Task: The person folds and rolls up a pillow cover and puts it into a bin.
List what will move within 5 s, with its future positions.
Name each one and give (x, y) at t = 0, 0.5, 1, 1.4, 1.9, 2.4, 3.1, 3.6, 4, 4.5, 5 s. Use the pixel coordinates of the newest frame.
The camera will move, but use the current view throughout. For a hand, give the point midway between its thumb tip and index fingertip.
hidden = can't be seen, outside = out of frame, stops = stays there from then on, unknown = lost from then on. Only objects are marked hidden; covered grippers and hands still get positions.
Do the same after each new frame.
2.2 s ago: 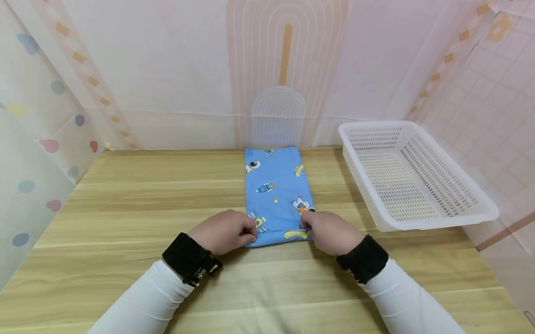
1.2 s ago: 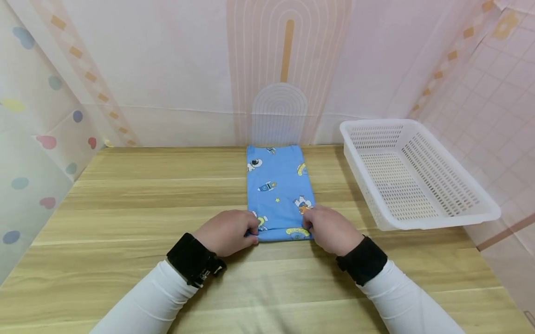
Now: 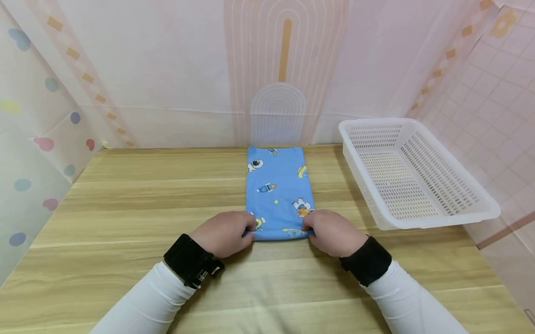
left hand: (240, 236) (240, 229) (240, 229) (241, 227) (241, 225) (244, 235) (238, 235) (238, 234) (241, 231) (242, 226) (241, 224)
right hand: (296, 233) (295, 229) (295, 225) (296, 224) (294, 221) (297, 223) (297, 230) (296, 228) (295, 225) (295, 219) (298, 219)

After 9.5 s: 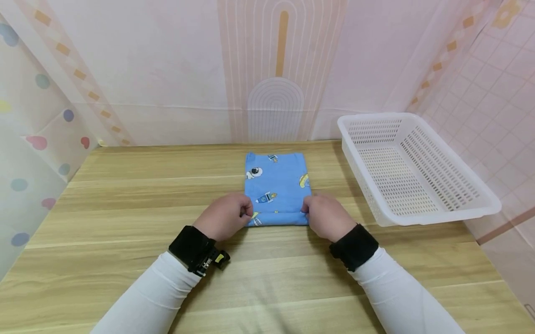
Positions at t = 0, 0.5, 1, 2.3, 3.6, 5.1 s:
left hand: (238, 217) (241, 221) (241, 221) (245, 216) (245, 208) (250, 213)
right hand: (294, 214) (296, 216) (293, 222) (288, 217) (288, 208) (283, 217)

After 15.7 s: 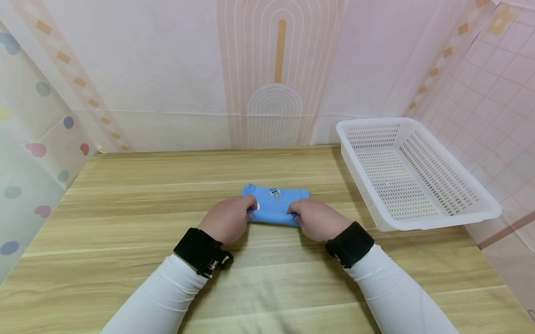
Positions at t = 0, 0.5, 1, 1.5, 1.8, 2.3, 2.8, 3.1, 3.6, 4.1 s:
left hand: (243, 211) (242, 214) (241, 214) (242, 214) (243, 216) (244, 222) (241, 220) (243, 220) (246, 218) (243, 215)

